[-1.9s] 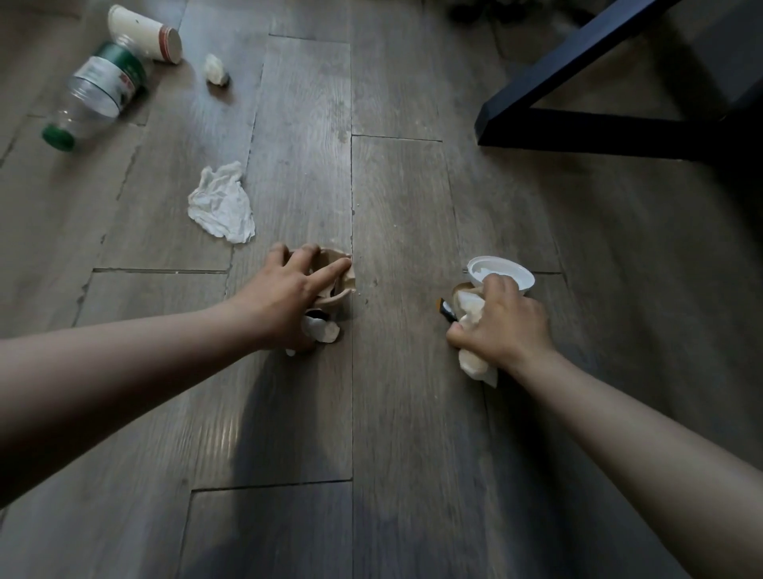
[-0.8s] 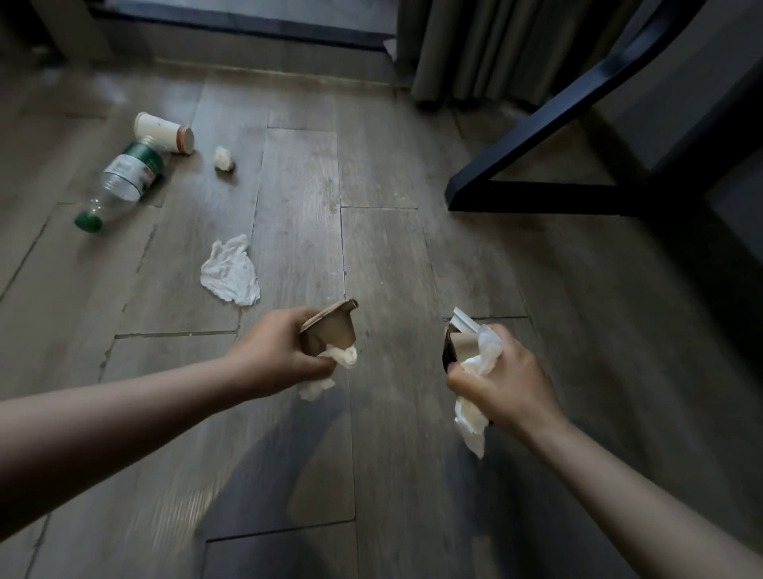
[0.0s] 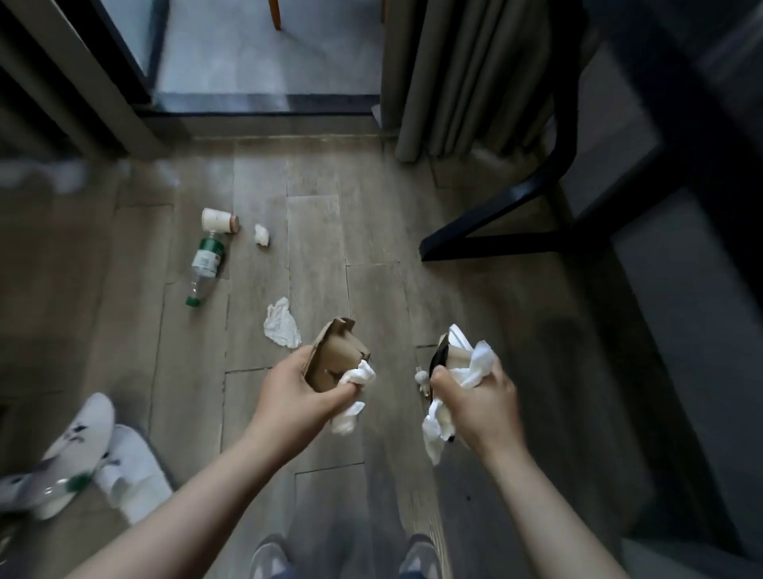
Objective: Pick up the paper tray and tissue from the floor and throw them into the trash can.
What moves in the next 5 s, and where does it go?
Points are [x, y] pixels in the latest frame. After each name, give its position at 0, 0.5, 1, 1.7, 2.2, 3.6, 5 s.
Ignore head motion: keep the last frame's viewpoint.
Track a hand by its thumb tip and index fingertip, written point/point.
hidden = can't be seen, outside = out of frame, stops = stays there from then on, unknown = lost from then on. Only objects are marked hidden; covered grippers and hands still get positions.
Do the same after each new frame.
brown paper tray with crumpled tissue: [339, 362] [396, 2] hidden hidden hidden hidden hidden

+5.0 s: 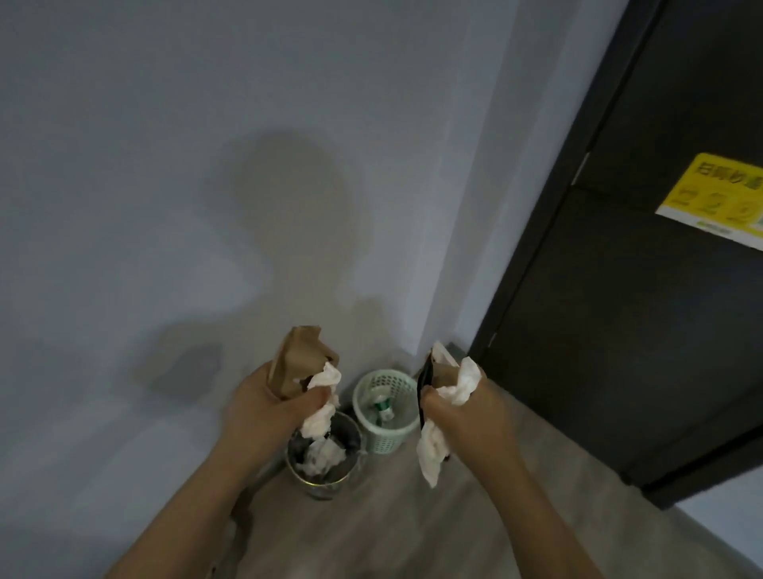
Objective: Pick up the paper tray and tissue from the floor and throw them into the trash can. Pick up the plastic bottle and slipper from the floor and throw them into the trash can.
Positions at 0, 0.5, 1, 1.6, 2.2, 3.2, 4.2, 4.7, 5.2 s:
brown paper tray with crumpled tissue: [306, 370] [304, 373] [306, 408] [319, 441] [311, 440] [311, 440] hidden hidden hidden
bunch of paper tray, white lid and tissue: [446, 384] [396, 347] [373, 355] [379, 396] [350, 414] [322, 404] hidden hidden hidden
left hand: [325, 394]/[322, 386] [327, 352]/[315, 353] [320, 383]/[309, 381] [340, 418]/[325, 410] [313, 442]/[308, 440] [291, 420]/[284, 416] [17, 514]/outside unknown
right hand: [427, 395]/[448, 391] [385, 354]/[399, 354] [364, 360]/[370, 360] [374, 400]/[376, 398] [341, 417]/[351, 418] [337, 406]/[335, 399] [92, 387]/[25, 382] unknown

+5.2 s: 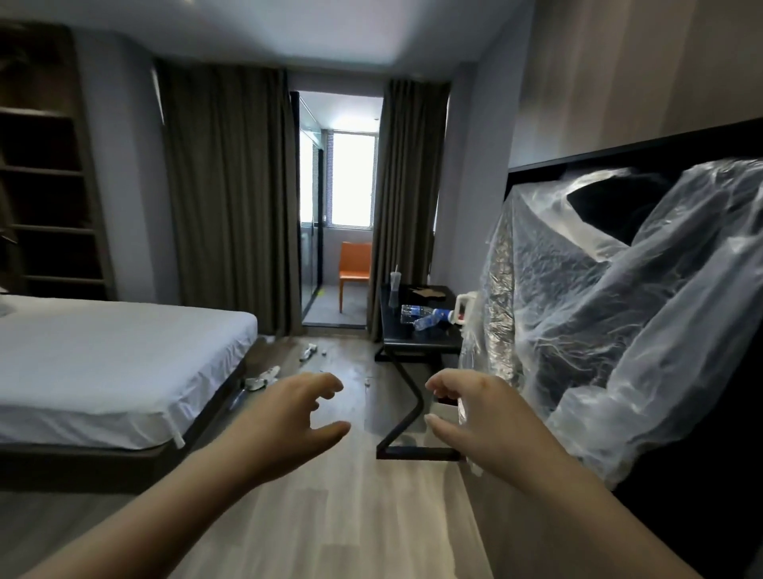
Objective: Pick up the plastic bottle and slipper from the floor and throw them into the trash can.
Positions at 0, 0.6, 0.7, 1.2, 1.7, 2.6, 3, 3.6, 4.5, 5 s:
left hand: [353, 424]/[350, 384] [343, 366]/[336, 347] [328, 357]/[322, 340] [286, 328]/[285, 319] [291, 305]/[289, 300] [254, 290]/[253, 289] [257, 287]/[255, 287] [267, 294]/[265, 296] [261, 365]/[258, 365] [251, 387]/[246, 383]
right hand: [424, 415]/[423, 384] [385, 353]/[380, 338] [367, 345]/[363, 331] [314, 320]/[313, 312] [317, 299]/[315, 294] [280, 286]/[281, 284] [280, 286]/[282, 284] [288, 293]/[289, 293] [278, 362]/[280, 360] [274, 385]/[279, 379]

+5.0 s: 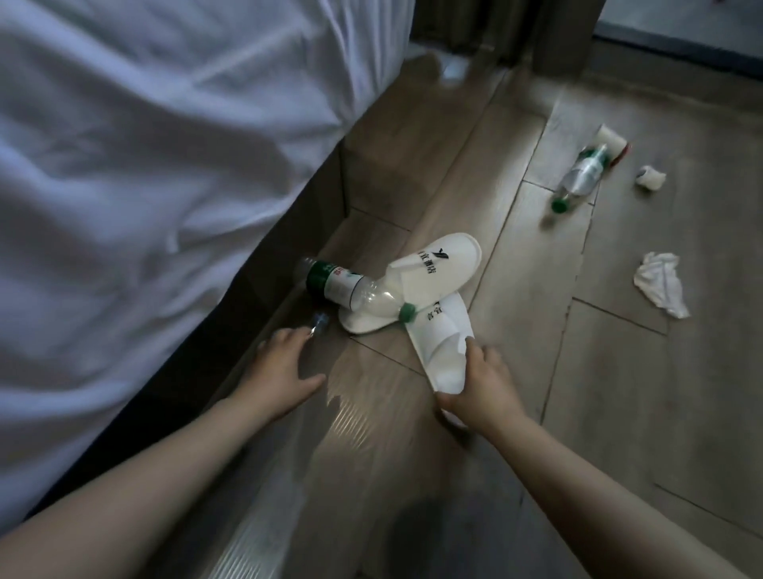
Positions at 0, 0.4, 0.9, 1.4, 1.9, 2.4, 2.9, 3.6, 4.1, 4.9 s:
clear plastic bottle with blue label: [310, 334] [299, 389] [321, 420] hidden hidden hidden hidden hidden hidden hidden
white slipper with black logo: [442, 346] [443, 345] [458, 384] outside hidden hidden hidden hidden hidden hidden
left hand: [327, 376]/[311, 328] [314, 399]/[287, 336] [333, 440]/[313, 359] unknown
right hand: [436, 392]/[467, 340] [422, 400]/[465, 336] [443, 443]/[482, 388] unknown

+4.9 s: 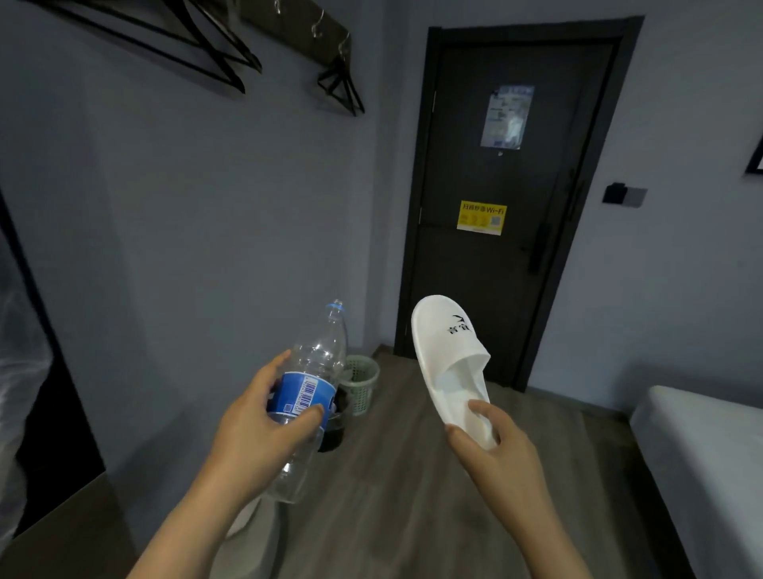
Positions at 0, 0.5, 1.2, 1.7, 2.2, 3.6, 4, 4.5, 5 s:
clear plastic bottle with blue label: [305, 396] [332, 328] [326, 290] [330, 300] [320, 322] [351, 341] stops
white slipper with black logo: [453, 368] [416, 317] [381, 296] [365, 310] [350, 329] [331, 366] stops
left hand: [316, 407]/[292, 347] [343, 328]/[326, 299] [333, 289]/[323, 274] [337, 300]/[322, 294] [325, 323]/[309, 321] [352, 347]/[347, 345] [342, 333]/[340, 332] [332, 279]/[327, 277] [325, 254]/[313, 249]
right hand: [450, 429]/[468, 397] [419, 344]/[427, 333] [382, 305]/[389, 304] [370, 308]/[374, 311] [354, 323]/[359, 332] [372, 352]/[376, 353] [365, 334]/[369, 334] [358, 282]/[357, 281] [338, 243]/[327, 239]

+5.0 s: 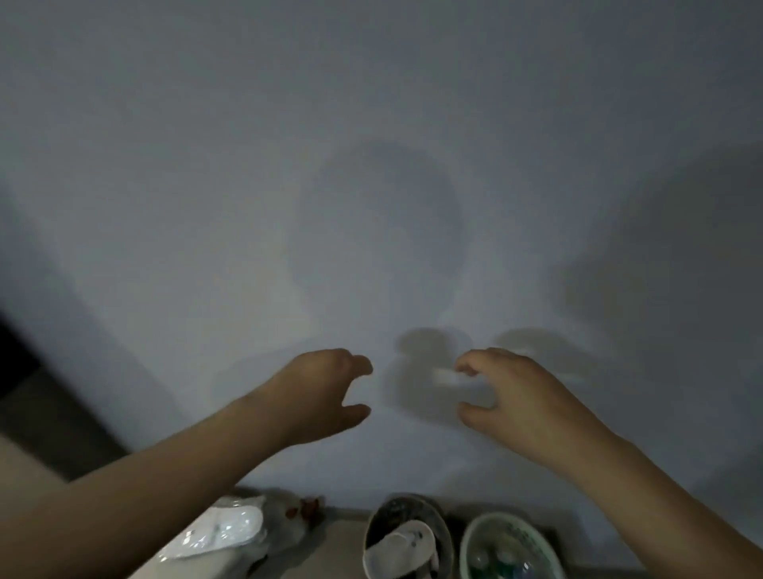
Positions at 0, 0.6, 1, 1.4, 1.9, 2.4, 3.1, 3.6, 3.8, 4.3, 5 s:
left hand: [375, 400]/[379, 355] outside unknown
right hand: [450, 399]/[446, 359] outside unknown

